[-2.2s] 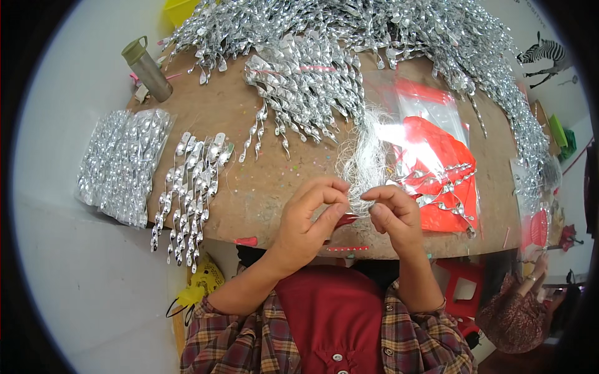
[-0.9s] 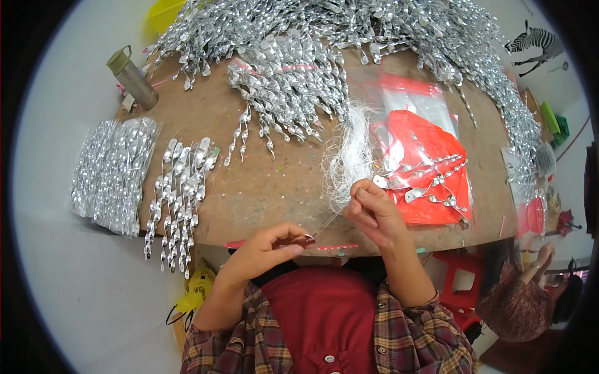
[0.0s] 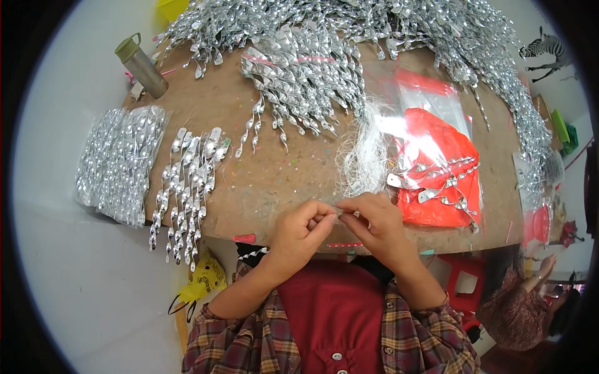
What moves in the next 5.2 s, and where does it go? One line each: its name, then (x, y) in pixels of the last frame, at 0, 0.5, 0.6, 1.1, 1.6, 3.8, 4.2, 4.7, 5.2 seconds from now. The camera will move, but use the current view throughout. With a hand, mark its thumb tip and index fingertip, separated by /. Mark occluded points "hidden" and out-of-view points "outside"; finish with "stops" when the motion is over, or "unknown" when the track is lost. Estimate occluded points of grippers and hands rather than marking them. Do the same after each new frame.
silver twisted spiral strip: (266, 251) (264, 253) (263, 254) (261, 256) (264, 252) hidden (281, 210) (188, 166) hidden
left hand: (332, 217)/(331, 216) (325, 216)/(330, 212) (323, 215)/(329, 210) (326, 216)/(329, 213) (327, 219)/(327, 214) (315, 215)/(324, 210) (289, 216)/(295, 199) (196, 167)/(187, 153) (260, 127)/(257, 118)
right hand: (348, 216)/(345, 203) (345, 212)/(343, 209) (343, 213)/(342, 210) (345, 216)/(344, 213) (339, 215)/(340, 207) (358, 198)/(357, 196) (404, 153)/(399, 148) (377, 176)/(371, 169) unknown

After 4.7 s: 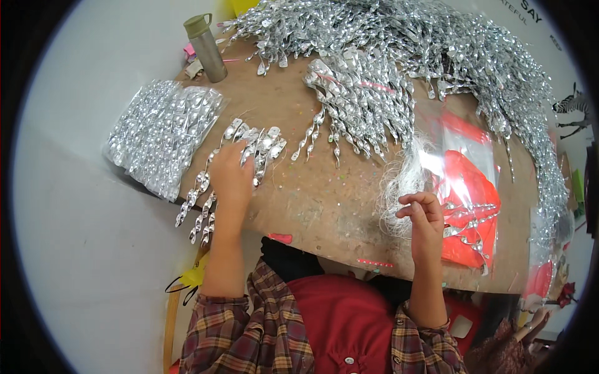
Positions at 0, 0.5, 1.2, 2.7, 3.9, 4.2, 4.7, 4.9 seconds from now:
silver twisted spiral strip: hidden (319, 127) (297, 127) (348, 218) (363, 229) (361, 224) (360, 222) (364, 226)
thin silver string: hidden hidden hidden hidden (405, 236) (388, 230) (389, 222) (385, 222)
left hand: (248, 158)/(243, 143) (316, 137)/(314, 128) (292, 128)/(305, 123) (358, 219)/(362, 202) (373, 239)/(376, 219) (382, 238)/(382, 202) (382, 236)/(378, 205) (382, 235)/(381, 224)
right hand: (416, 205)/(412, 198) outside (384, 208)/(375, 202) (386, 231)/(387, 229) (411, 237)/(409, 238) (396, 232)/(392, 232) (401, 215)/(397, 213) (392, 218)/(390, 215)

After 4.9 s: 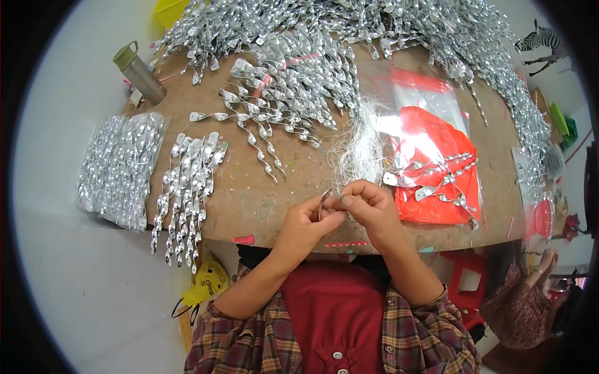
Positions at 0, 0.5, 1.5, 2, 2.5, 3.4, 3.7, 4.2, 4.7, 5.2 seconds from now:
silver twisted spiral strip: (319, 211) (285, 233) (316, 208) (323, 220) (318, 218) (319, 226) (324, 222) (305, 257) (312, 213) (307, 236)
thin silver string: (341, 202) (335, 195) (344, 210) (365, 187) (355, 184) (348, 195) (346, 179) (360, 189) (355, 186) (339, 207)
left hand: (341, 216)/(338, 205) (316, 220)/(318, 219) (341, 212)/(338, 209) (339, 188)/(354, 172) (331, 181)/(352, 170) (332, 194)/(340, 187) (336, 185)/(338, 184) (357, 208)/(356, 193) (318, 221)/(326, 195) (314, 246)/(325, 220)
right hand: (346, 196)/(343, 193) (354, 171)/(352, 168) (353, 214)/(351, 203) (375, 191)/(375, 190) (366, 189)/(366, 190) (358, 195)/(355, 189) (360, 192)/(355, 183) (374, 174)/(368, 176) (390, 162)/(384, 166) (367, 175)/(361, 177)

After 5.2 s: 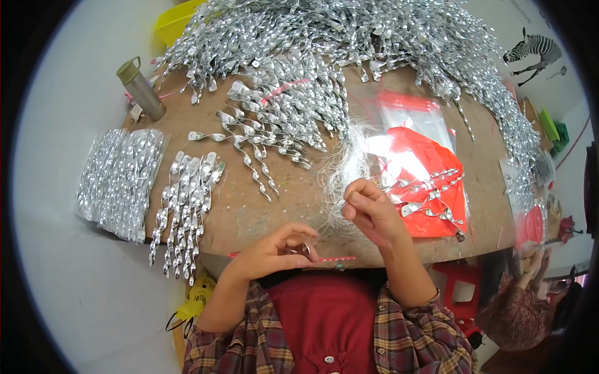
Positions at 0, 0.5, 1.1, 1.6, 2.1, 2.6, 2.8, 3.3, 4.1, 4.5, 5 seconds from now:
silver twisted spiral strip: (299, 250) (297, 262) (254, 264) (300, 257) (299, 254) (255, 267) (253, 267) (299, 256) hidden hidden (325, 245)
thin silver string: (329, 223) (330, 223) (322, 218) (321, 217) (317, 216) (317, 216) (316, 216) (324, 220) (334, 218) (322, 222) hidden
left hand: (306, 259)/(316, 235) (320, 231)/(323, 229) (319, 222)/(320, 224) (314, 225)/(318, 223) (308, 218)/(313, 216) (315, 223)/(316, 223) (312, 221)/(313, 219) (311, 224)/(313, 222) (320, 230)/(324, 224) (309, 227)/(316, 226) (330, 254)/(338, 239)
right hand: (355, 193)/(350, 195) (340, 213)/(336, 208) (333, 219)/(329, 213) (327, 218)/(325, 214) (323, 219)/(322, 216) (324, 219)/(323, 214) (324, 217)/(324, 211) (332, 219)/(330, 213) (346, 211)/(346, 208) (341, 207)/(336, 207) (403, 159)/(399, 155)

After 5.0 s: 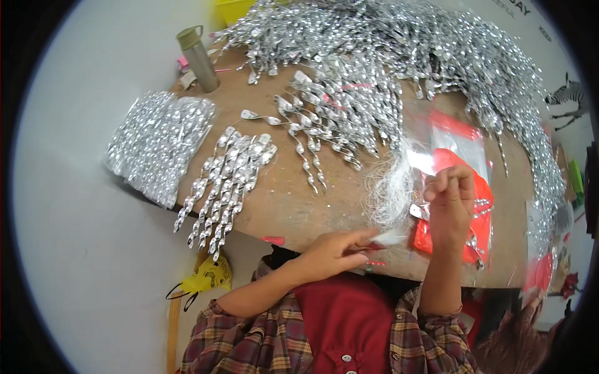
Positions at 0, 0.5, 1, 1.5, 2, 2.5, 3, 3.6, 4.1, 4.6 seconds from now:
silver twisted spiral strip: (360, 246) (218, 173) (251, 182) stops
silver twisted spiral strip: (294, 127) (294, 127) (295, 128) (297, 122) (263, 111) (311, 218) (347, 206) (345, 217) (329, 209) (326, 209)
left hand: (366, 255)/(374, 243) (221, 182)/(218, 171) (259, 128)/(258, 117) (247, 111)/(248, 105) (186, 65)/(190, 61) (311, 163)/(317, 159) (353, 206)/(359, 198) (346, 220)/(353, 212) (329, 211)/(337, 207) (325, 212)/(334, 209)
right hand: (454, 178)/(451, 174) (424, 184)/(419, 180) (405, 200)/(402, 198) (421, 227)/(418, 223) (355, 238)/(357, 233) (356, 231)/(358, 230) (394, 218)/(393, 218) (382, 221)/(380, 222) (352, 230)/(355, 226) (350, 229)/(353, 226)

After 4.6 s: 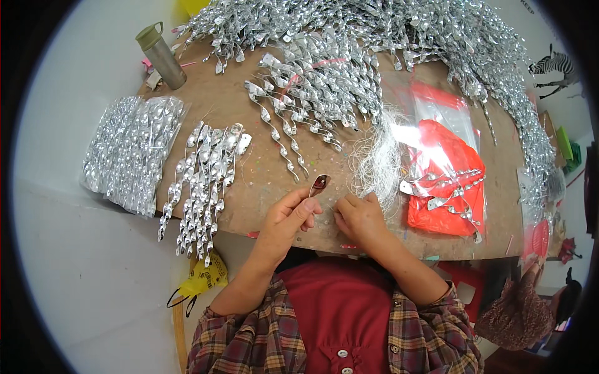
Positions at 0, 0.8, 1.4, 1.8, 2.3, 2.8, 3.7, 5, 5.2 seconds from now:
silver twisted spiral strip: (310, 196) (333, 208) (333, 206) (329, 215) (328, 220) (334, 213) (312, 216) (315, 253) (313, 251)
thin silver string: hidden (354, 208) (353, 204) (353, 198) (353, 201) (352, 196) (356, 194) (348, 212) (348, 211)
left hand: (310, 201)/(319, 195) (331, 216)/(339, 210) (331, 214)/(339, 206) (339, 223)/(343, 198) (340, 229)/(347, 202) (332, 223)/(341, 199) (317, 226)/(328, 200) (338, 221)/(347, 219) (337, 220)/(339, 218)
right hand: (339, 213)/(341, 210) (364, 213)/(361, 215) (359, 208)/(359, 209) (358, 204)/(359, 203) (362, 199)/(362, 195) (361, 190)/(355, 192) (388, 171)/(384, 177) (359, 198)/(354, 197) (361, 196)/(356, 196)

